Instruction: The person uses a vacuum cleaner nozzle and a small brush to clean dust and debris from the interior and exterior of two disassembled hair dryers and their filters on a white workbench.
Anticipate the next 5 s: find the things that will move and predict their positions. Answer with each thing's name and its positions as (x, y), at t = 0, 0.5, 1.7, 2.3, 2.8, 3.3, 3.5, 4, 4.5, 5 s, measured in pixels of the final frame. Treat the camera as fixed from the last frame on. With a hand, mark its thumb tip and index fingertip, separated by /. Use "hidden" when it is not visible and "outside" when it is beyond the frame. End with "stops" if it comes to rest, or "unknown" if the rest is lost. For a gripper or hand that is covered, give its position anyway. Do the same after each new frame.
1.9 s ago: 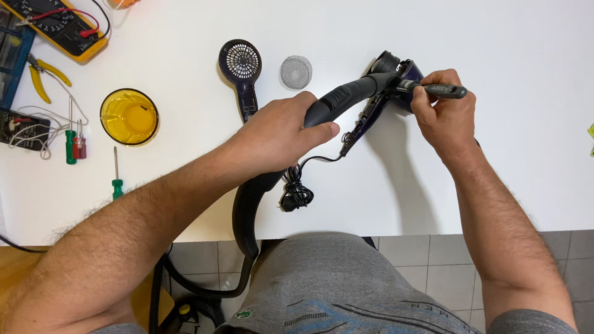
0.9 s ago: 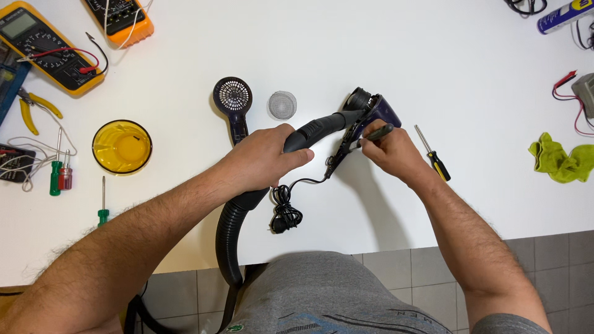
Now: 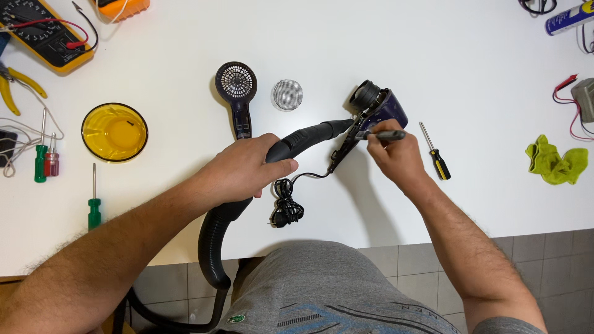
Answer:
black vacuum nozzle with hose: (290, 147) (282, 147) (312, 122) (323, 106) (323, 106) (331, 112) (332, 119) (360, 140) (415, 180) (435, 199)
small black-handled paintbrush: (381, 135) (374, 136) (425, 75) (416, 59) (428, 57) (441, 77) (439, 91) (454, 126) (463, 140) (455, 149)
left hand: (291, 163)/(279, 156) (282, 161)/(272, 158) (306, 142)/(295, 141) (324, 128)/(306, 136) (325, 127)/(313, 134) (330, 132)/(317, 128) (334, 140)/(319, 134) (356, 178)/(334, 165) (420, 219)/(386, 207) (448, 243)/(412, 230)
right hand: (373, 140)/(372, 135) (365, 143)/(365, 136) (419, 79)/(418, 77) (416, 66)/(413, 68) (426, 63)/(423, 64) (436, 80)/(434, 78) (431, 94)/(429, 91) (447, 126)/(446, 122) (459, 140)/(458, 137) (454, 148)/(452, 147)

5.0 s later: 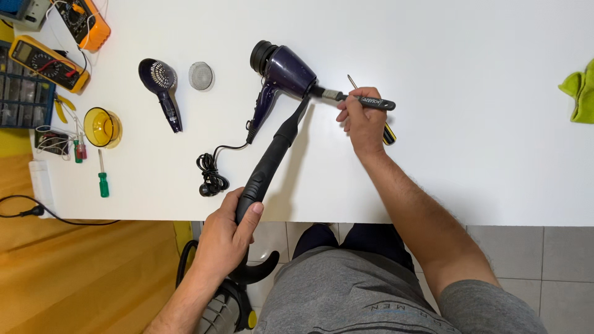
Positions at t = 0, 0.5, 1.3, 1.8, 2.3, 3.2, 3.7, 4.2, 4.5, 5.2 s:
black vacuum nozzle with hose: (272, 160) (317, 171) (332, 170) (332, 167) (328, 165) (320, 162) (311, 169) (296, 170) (276, 165) (207, 153)
small black-handled paintbrush: (353, 98) (362, 91) (362, 80) (351, 84) (346, 89) (349, 83) (340, 90) (338, 94) (341, 82) (276, 100)
left hand: (258, 207)/(251, 194) (318, 229)/(303, 208) (338, 224)/(321, 202) (340, 218)/(324, 197) (337, 217)/(319, 196) (327, 215)/(312, 194) (318, 224)/(303, 203) (302, 227)/(287, 203) (279, 225)/(266, 200) (198, 203)/(203, 182)
right hand: (349, 98)/(351, 97) (359, 91)/(359, 90) (355, 81)/(358, 81) (347, 84)/(347, 84) (339, 89)/(341, 88) (343, 82)/(346, 80) (333, 93)/(334, 90) (331, 96)/(334, 91) (333, 84)/(336, 79) (272, 101)/(272, 97)

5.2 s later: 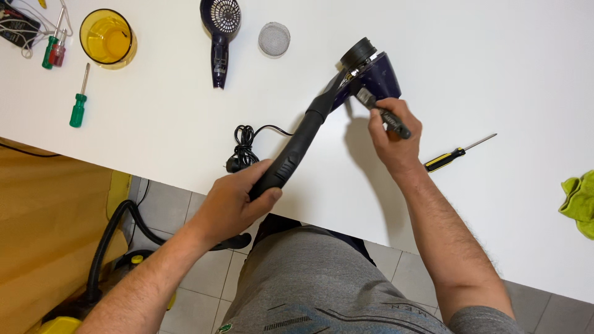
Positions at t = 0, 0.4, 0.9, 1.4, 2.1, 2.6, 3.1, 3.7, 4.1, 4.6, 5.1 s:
black vacuum nozzle with hose: (302, 139) (262, 137) (225, 130) (214, 123) (220, 134) (212, 124) (214, 114) (235, 96) (245, 91) (237, 81) (239, 75)
small black-handled paintbrush: (381, 110) (333, 138) (322, 134) (319, 133) (317, 133) (321, 131) (317, 127) (329, 96) (323, 104) (414, 40) (389, 38)
left hand: (277, 192)/(277, 167) (232, 171)/(243, 156) (187, 157)/(207, 150) (174, 146)/(198, 142) (178, 151)/(201, 150) (170, 145)/(195, 146) (176, 136)/(199, 137) (206, 125)/(222, 122) (215, 126)/(227, 120) (202, 111)/(218, 110) (210, 102)/(223, 105)
right hand: (376, 109)/(378, 106) (324, 139)/(330, 135) (320, 136)/(322, 133) (318, 135)/(317, 132) (314, 134)/(314, 130) (314, 131)/(316, 127) (311, 131)/(317, 126) (323, 97)/(330, 91) (316, 108)/(321, 101) (396, 58)/(406, 35) (353, 83)/(384, 42)

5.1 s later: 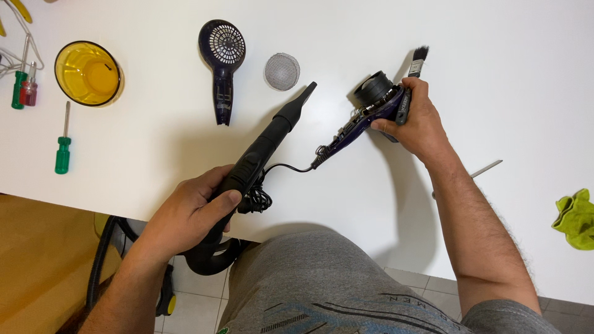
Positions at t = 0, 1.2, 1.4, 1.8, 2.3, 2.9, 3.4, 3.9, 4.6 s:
black vacuum nozzle with hose: (263, 148) (264, 168) (262, 179) (263, 194) (264, 182) (257, 184) (256, 185) (266, 180) (257, 176)
small black-handled paintbrush: (411, 85) (412, 75) (396, 75) (374, 73) (352, 180) (332, 166) (331, 165) (335, 166) (337, 158)
purple hair dryer body with cord: (382, 104) (381, 105) (370, 110) (360, 114) (382, 127) stops
left hand: (238, 190)/(244, 175) (232, 208)/(247, 194) (230, 217)/(244, 204) (229, 243)/(238, 223) (232, 221)/(237, 200) (223, 222)/(231, 197) (220, 224)/(231, 199) (235, 225)/(243, 197) (226, 221)/(233, 195)
right hand: (372, 129)/(404, 87) (384, 119)/(405, 73) (383, 127)/(388, 76) (363, 126)/(363, 78) (344, 183)/(345, 174) (324, 165)/(328, 161) (327, 163)/(328, 157) (329, 165)/(331, 161) (332, 162)/(334, 155)

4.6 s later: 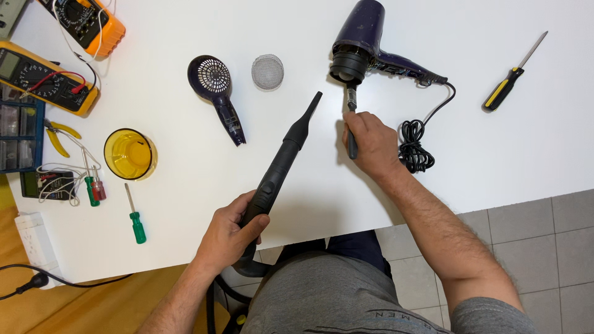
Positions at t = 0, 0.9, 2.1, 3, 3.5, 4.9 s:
black vacuum nozzle with hose: (279, 167) (275, 169) (278, 159) stops
small black-handled paintbrush: (352, 119) (342, 110) (348, 107) (340, 97) (344, 101) (349, 94)
left hand: (268, 219)/(267, 194) (261, 222)/(262, 197) (263, 213)/(264, 187) (255, 214)/(260, 188) stops
right hand: (349, 126)/(347, 118) (338, 117)/(336, 110) (342, 113)/(342, 107) (336, 99)/(336, 94) (338, 103)/(337, 99) (344, 96)/(343, 91)

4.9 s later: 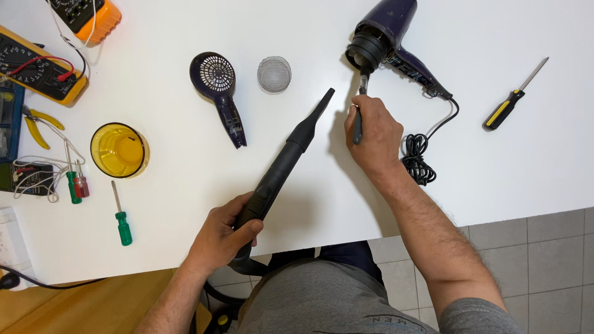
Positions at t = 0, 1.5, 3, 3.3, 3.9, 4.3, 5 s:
black vacuum nozzle with hose: (280, 169) (275, 165) (288, 162) (289, 162) (288, 163) (290, 165) (296, 177)
small black-handled paintbrush: (360, 106) (352, 86) (367, 97) (362, 88) (368, 92) (364, 84) (376, 79)
left hand: (261, 224)/(266, 197) (260, 217)/(265, 194) (277, 218)/(276, 195) (278, 218)/(278, 196) (278, 221)/(278, 199) (281, 220)/(280, 198) (295, 236)/(289, 210)
right hand: (355, 107)/(355, 101) (350, 92)/(348, 85) (366, 101)/(365, 98) (358, 97)/(359, 88) (366, 95)/(364, 89) (360, 96)/(358, 87) (370, 83)/(370, 77)

